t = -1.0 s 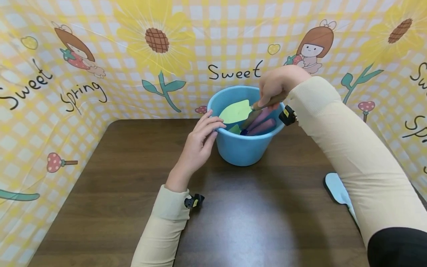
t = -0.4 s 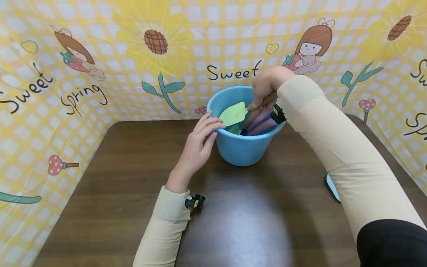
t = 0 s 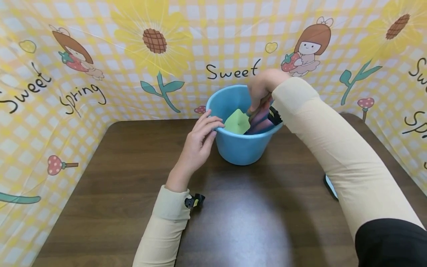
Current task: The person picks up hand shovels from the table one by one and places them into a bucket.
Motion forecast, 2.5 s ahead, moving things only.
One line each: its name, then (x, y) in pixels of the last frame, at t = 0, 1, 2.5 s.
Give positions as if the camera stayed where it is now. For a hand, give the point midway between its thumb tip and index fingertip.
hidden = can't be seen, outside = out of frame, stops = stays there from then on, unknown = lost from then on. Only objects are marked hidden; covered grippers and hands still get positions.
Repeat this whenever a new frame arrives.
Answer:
green square spade with wooden handle: (249, 118) (243, 127) (253, 126)
right hand: (247, 111) (241, 121) (320, 94)

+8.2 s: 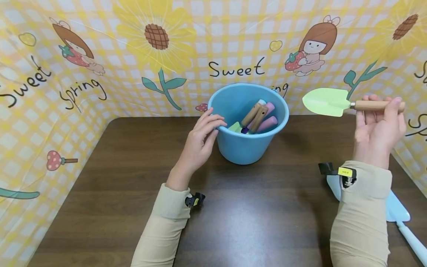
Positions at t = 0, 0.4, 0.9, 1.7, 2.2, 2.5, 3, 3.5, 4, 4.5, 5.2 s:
green pointed trowel with wooden handle: (351, 105) (343, 88) (312, 75) (272, 68) (256, 76) (249, 82) (245, 100) (239, 110) (237, 120) stops
right hand: (382, 100) (374, 77) (339, 56) (286, 41) (261, 46) (251, 54) (238, 73) (234, 89) (235, 98) (236, 92) (276, 57)

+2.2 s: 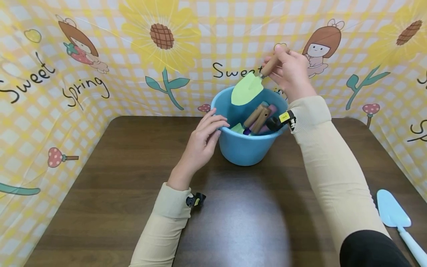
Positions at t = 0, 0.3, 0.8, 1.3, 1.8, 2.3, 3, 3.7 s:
green pointed trowel with wooden handle: (260, 78) (253, 83) (249, 101) (242, 111) (241, 121) stops
right hand: (266, 48) (255, 55) (242, 74) (237, 90) (238, 99) (240, 93) (281, 59) (367, 107)

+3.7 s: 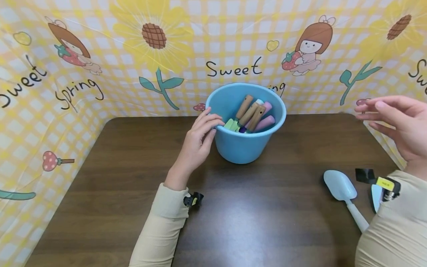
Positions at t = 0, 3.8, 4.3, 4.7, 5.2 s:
light blue rounded plastic scoop: (348, 202) hidden hidden hidden (327, 154)

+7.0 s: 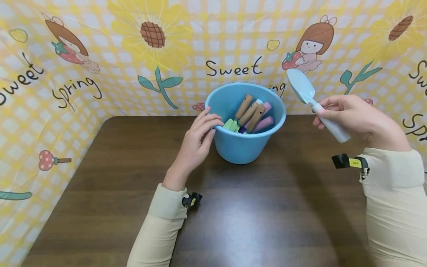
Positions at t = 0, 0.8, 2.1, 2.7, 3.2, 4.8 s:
light blue rounded plastic scoop: (316, 106) (286, 91) (253, 102) (244, 106) (240, 114) (238, 122)
right hand: (305, 114) (279, 97) (251, 104) (243, 107) (238, 111) (279, 76)

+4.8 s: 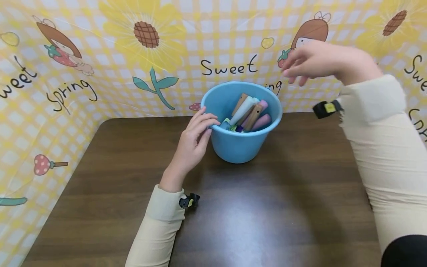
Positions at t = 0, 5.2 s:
right hand: (274, 74) (355, 170)

